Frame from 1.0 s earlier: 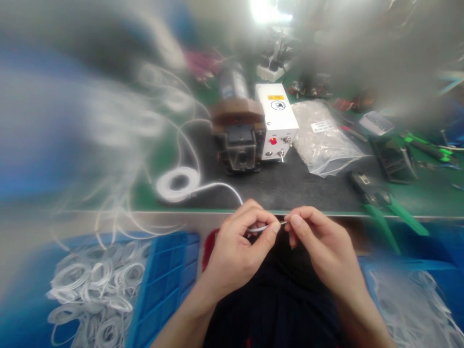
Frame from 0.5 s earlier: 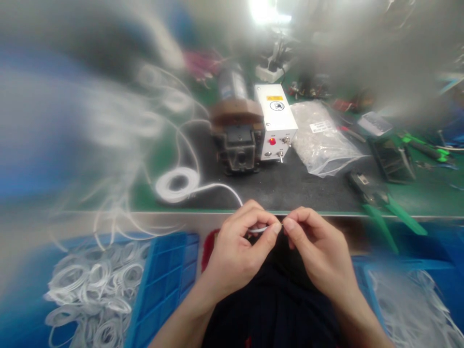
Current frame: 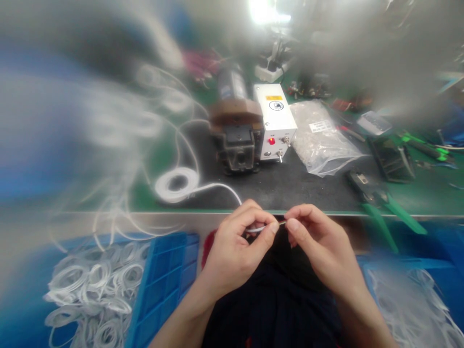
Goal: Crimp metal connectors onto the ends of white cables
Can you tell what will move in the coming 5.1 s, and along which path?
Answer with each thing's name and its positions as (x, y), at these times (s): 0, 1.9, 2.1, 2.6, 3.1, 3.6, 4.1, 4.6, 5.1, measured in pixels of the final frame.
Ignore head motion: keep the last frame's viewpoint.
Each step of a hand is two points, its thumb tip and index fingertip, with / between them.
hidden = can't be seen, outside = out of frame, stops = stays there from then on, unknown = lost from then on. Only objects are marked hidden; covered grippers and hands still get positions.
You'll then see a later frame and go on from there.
coiled white cable: (178, 184) (200, 182) (195, 182) (184, 183) (183, 184) (183, 184) (182, 184) (183, 183) (188, 181)
green-handled crimping pliers: (377, 203) hidden (375, 208) (328, 211) (322, 211) (321, 211) (322, 212) (326, 213) (423, 225)
left hand: (273, 225)/(276, 234) (312, 210)/(313, 218) (310, 211)/(312, 219) (305, 215)/(311, 226) (306, 214)/(312, 225) (306, 214)/(312, 225) (308, 216)/(312, 226) (308, 215)/(311, 225) (298, 214)/(298, 224)

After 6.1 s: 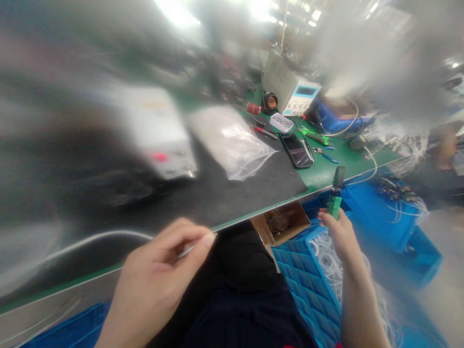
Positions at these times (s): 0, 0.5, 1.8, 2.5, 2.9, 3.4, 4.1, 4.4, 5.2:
coiled white cable: (18, 259) outside outside outside outside outside outside outside outside
green-handled crimping pliers: (336, 195) hidden (311, 186) stops
small metal connector: hidden hidden hidden (211, 225) (210, 229) (208, 237) (205, 255) (206, 252) (173, 242)
left hand: (213, 239)/(209, 249) (207, 232)/(207, 243) (206, 227)/(210, 237) (206, 231)/(210, 238) (202, 234)/(208, 242) (198, 244)/(203, 252) (195, 261)/(201, 264) (200, 258)/(200, 259) (177, 251)/(155, 249)

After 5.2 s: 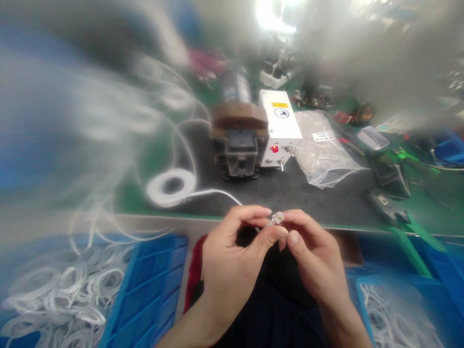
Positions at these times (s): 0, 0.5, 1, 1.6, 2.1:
small metal connector: (278, 217) (245, 184) (235, 190) (240, 183) (240, 177)
left hand: (279, 226)/(267, 217) (236, 203)/(231, 195) (232, 190)/(235, 187) (223, 192)/(220, 183) (219, 196)/(217, 187)
right hand: (286, 233)/(280, 221) (249, 209)/(248, 226) (239, 214)/(242, 232) (242, 195)/(243, 210) (241, 188)/(240, 200)

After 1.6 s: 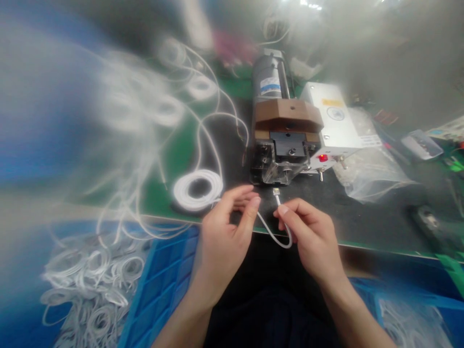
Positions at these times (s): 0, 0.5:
right hand: (279, 206)/(280, 224) (277, 197)/(274, 210)

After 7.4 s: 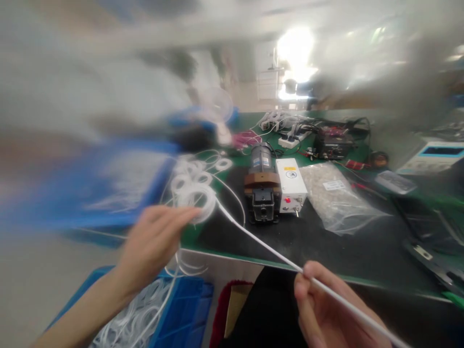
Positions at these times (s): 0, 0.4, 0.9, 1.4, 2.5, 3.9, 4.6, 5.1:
coiled white cable: (198, 203) (234, 217) stops
left hand: (177, 225)/(193, 218) (221, 242)/(231, 234) (297, 268)/(303, 263) (300, 279)/(306, 278) (303, 287)/(310, 288) (300, 291)/(304, 289) (300, 284)/(301, 283) (296, 285)/(302, 282)

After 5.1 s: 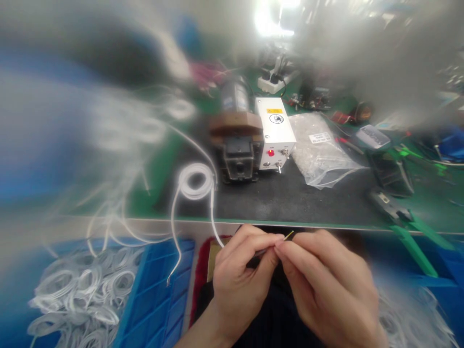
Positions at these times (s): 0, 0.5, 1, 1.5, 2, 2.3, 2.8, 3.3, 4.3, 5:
left hand: (277, 245)/(285, 243) (269, 231)/(268, 233) (270, 234)/(268, 235) (270, 234)/(269, 234) (271, 236)/(269, 236) (270, 235)/(268, 235) (271, 235)/(269, 235) (271, 236)/(269, 236) stops
right hand: (288, 259)/(277, 254) (293, 237)/(288, 230) (286, 238)/(278, 223) (286, 238)/(278, 223) (286, 238)/(278, 223) (286, 241)/(278, 225) (285, 242)/(279, 230) (282, 240)/(283, 243) (277, 235)/(279, 243) (288, 244)/(282, 241)

